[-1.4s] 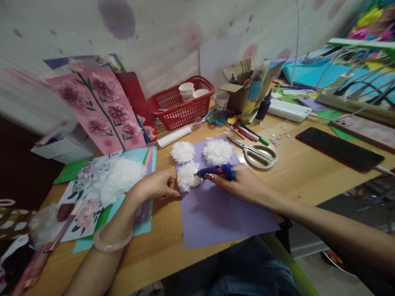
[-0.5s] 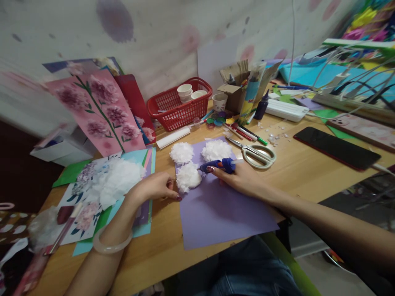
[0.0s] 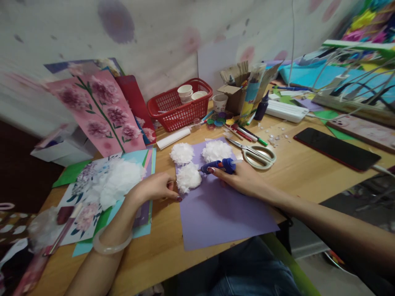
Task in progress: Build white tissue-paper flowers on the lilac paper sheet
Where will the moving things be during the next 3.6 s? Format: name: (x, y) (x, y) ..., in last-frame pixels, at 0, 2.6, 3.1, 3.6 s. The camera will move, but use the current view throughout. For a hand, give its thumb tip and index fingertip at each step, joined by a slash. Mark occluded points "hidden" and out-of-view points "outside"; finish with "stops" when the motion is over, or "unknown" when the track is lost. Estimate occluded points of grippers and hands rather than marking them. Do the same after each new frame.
blue hot glue gun: (223, 165) (288, 148) stops
left hand: (180, 199)/(169, 195) (90, 189)/(91, 181) (105, 185)/(114, 178) (132, 165)/(130, 162)

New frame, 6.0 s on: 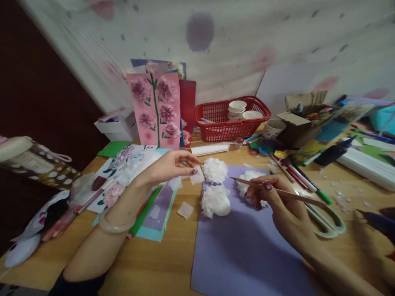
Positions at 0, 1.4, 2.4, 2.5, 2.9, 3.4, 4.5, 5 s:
pointed wooden stick: (278, 192) (265, 194) (265, 195) (265, 195) (280, 189) (273, 192) (282, 189) (275, 192)
small white tissue square: (197, 175) (224, 205) (232, 219) (233, 219) (229, 209) (232, 202) (232, 196) (233, 201)
left hand: (197, 173)/(200, 165) (225, 198)/(229, 178) (233, 201)/(239, 189) (236, 206)/(240, 189) (230, 205)/(233, 183) (230, 197)/(230, 181) (230, 198)/(230, 176) (232, 201)/(230, 177)
right hand: (263, 182)/(254, 185) (259, 184)/(249, 198) (257, 185)/(249, 202) (257, 185)/(249, 202) (277, 175)/(264, 189) (265, 182)/(255, 198) (286, 177)/(270, 187) (272, 180)/(260, 195)

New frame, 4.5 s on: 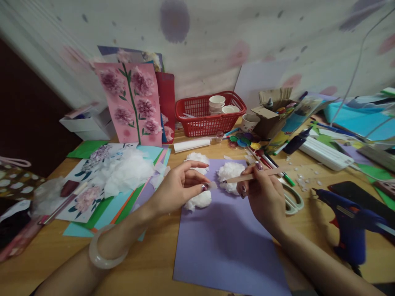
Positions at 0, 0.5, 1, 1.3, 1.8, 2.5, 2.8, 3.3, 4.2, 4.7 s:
pointed wooden stick: (252, 176) (246, 179) (250, 178) (251, 178) (240, 185) (239, 192) (240, 192) (240, 192) (217, 248) (210, 241)
small white tissue square: (210, 187) (211, 191) (212, 191) (206, 184) (211, 199) (209, 205) (210, 206) (209, 207) (194, 214) (191, 210)
left hand: (207, 189)/(208, 168) (209, 191)/(209, 169) (211, 192)/(208, 169) (201, 183)/(199, 164) (191, 216)/(191, 198) (190, 214)/(200, 211) (192, 214)/(203, 209) (190, 215)/(201, 207) (191, 225)/(184, 224) (190, 223)/(184, 225)
right hand: (254, 164)/(242, 175) (243, 169)/(234, 183) (244, 169)/(234, 182) (248, 167)/(237, 180) (234, 177)/(226, 192) (231, 186)/(230, 206) (231, 187)/(230, 206) (231, 186)/(230, 207) (208, 239)/(201, 234) (202, 230)/(196, 225)

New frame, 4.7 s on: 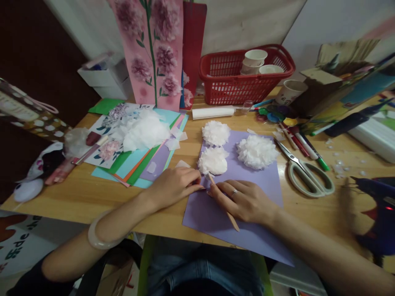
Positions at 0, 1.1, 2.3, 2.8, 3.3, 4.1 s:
pointed wooden stick: (223, 202) (256, 217) (258, 169) (269, 167) (268, 165) (264, 168)
small white tissue square: (183, 164) (183, 167) (218, 175) (208, 153) (218, 168) (221, 178)
left hand: (203, 186)/(196, 186) (184, 162)/(180, 163) (222, 174)/(222, 150) (202, 147)/(198, 124) (219, 164)/(217, 143) (221, 174)/(227, 162)
right hand: (217, 192)/(210, 187) (233, 194)/(222, 197) (248, 161)/(238, 177) (260, 158)/(247, 170) (260, 156)/(247, 170) (253, 159)/(243, 175)

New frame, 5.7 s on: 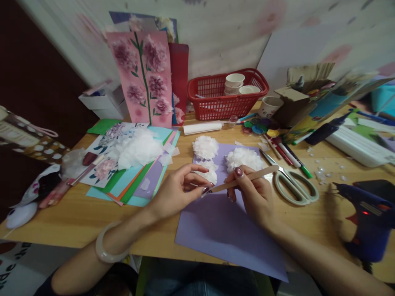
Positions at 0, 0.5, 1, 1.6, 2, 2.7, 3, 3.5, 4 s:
pointed wooden stick: (243, 179) (248, 176) (258, 170) (247, 177) (248, 176) (247, 171) (251, 169) (254, 167) (244, 172)
small white tissue square: (207, 192) (207, 186) (207, 183) (208, 189) (208, 186) (212, 181) (217, 179) (219, 178) (222, 181)
left hand: (207, 189)/(208, 173) (206, 181)/(205, 170) (205, 183)/(202, 165) (206, 186)/(206, 167) (206, 186)/(203, 164) (200, 184)/(195, 166) (205, 180)/(201, 161) (208, 176)/(206, 150) (202, 175)/(202, 149)
right hand: (235, 170)/(226, 185) (240, 167)/(231, 181) (252, 160)/(241, 173) (239, 168)/(230, 182) (242, 167)/(232, 181) (238, 163)/(231, 180) (243, 161)/(234, 179) (247, 157)/(237, 176) (236, 166)/(231, 180)

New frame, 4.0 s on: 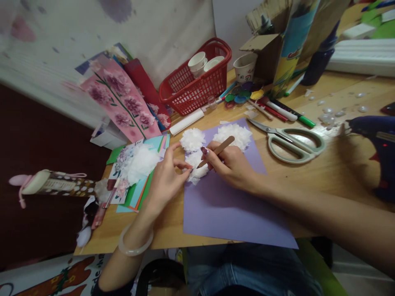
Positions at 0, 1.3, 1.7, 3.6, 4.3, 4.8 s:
pointed wooden stick: (216, 152) (215, 152) (220, 147) hidden (265, 194) (268, 190)
left hand: (189, 168)/(181, 145) (174, 176)/(177, 167) (153, 167)/(155, 160) (98, 214)/(105, 221) (152, 149)/(151, 155) (155, 146)/(153, 148)
right hand: (204, 150)/(208, 164) (202, 151)/(207, 166) (209, 134)/(216, 159) unknown

